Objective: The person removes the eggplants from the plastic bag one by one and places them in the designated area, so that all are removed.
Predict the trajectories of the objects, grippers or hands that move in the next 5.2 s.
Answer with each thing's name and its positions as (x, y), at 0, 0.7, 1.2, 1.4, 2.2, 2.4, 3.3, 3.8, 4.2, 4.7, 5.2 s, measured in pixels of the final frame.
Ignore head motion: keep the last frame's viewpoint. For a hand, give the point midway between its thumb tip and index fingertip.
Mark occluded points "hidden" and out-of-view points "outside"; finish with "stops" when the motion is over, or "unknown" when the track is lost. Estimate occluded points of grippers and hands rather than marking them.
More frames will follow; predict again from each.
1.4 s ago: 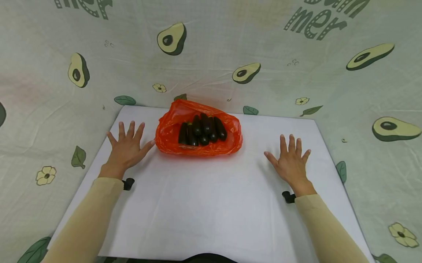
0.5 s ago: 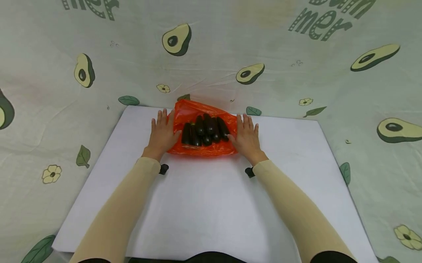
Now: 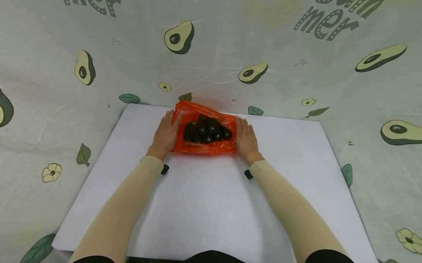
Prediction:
orange plastic bag: (206, 132) (213, 137) (219, 150) stops
left hand: (178, 119) (184, 126) (189, 135) (191, 137) (189, 137) (187, 138) (189, 139) (190, 137) (192, 132) (192, 132) (195, 134)
right hand: (239, 126) (252, 134) (262, 150) (263, 151) (264, 151) (255, 146) (250, 132) (235, 133) (216, 139) (218, 129) (222, 131)

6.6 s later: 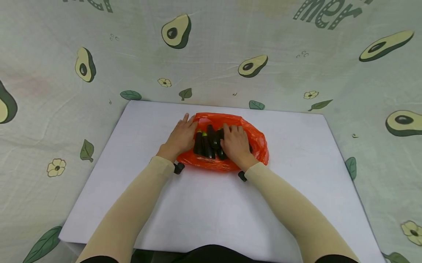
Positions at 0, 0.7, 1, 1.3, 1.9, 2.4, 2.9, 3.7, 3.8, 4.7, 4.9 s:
dark eggplant with green stem: (222, 134) (223, 137) (222, 135) (224, 135) (230, 134) (233, 130) (238, 127) (265, 125) (271, 123) (275, 129) (273, 132)
right hand: (224, 132) (226, 137) (228, 141) (228, 138) (230, 135) (233, 132) (241, 129) (273, 117) (278, 115) (280, 122) (278, 125)

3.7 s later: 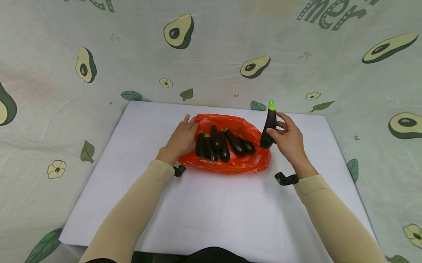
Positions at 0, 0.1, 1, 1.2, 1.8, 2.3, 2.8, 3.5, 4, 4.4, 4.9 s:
dark eggplant with green stem: (269, 126) (275, 124) (278, 131) (276, 134) stops
right hand: (276, 119) (281, 117) (282, 124) (280, 127) (277, 129) (278, 129) (279, 128) (282, 120) (256, 119) (232, 128) (217, 134)

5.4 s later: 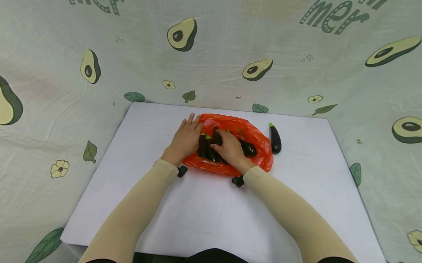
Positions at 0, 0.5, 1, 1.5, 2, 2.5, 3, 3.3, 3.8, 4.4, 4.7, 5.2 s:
dark eggplant with green stem: (217, 139) (221, 145) (220, 145) (220, 143) (229, 134) (236, 129) (247, 125) (255, 124) (277, 120) (291, 129) (290, 135) (287, 138)
right hand: (214, 138) (228, 145) (223, 149) (224, 143) (232, 137) (237, 131) (250, 124) (258, 120) (283, 114) (297, 121) (295, 128) (293, 131)

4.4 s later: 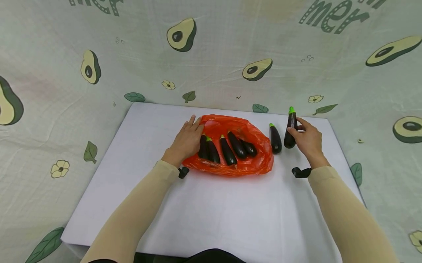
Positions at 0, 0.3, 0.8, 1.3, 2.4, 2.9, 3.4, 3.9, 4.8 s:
dark eggplant with green stem: (291, 129) (290, 135) (287, 138) stops
right hand: (297, 121) (295, 128) (293, 131) (292, 133) (289, 129) (260, 127) (233, 139) (225, 147) (223, 154)

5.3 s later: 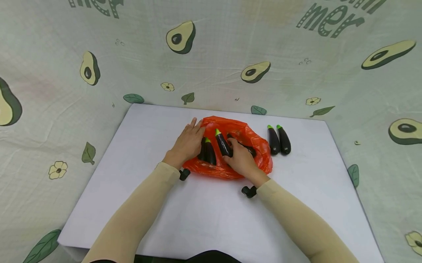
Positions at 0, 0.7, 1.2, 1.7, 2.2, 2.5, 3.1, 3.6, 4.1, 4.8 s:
dark eggplant with green stem: (224, 145) (228, 141) (232, 138) (240, 133) (252, 128) (266, 125) (294, 126) (298, 136) (295, 140) (294, 141)
right hand: (227, 148) (231, 146) (235, 143) (243, 137) (255, 131) (271, 124) (300, 124) (304, 132) (301, 137) (299, 138)

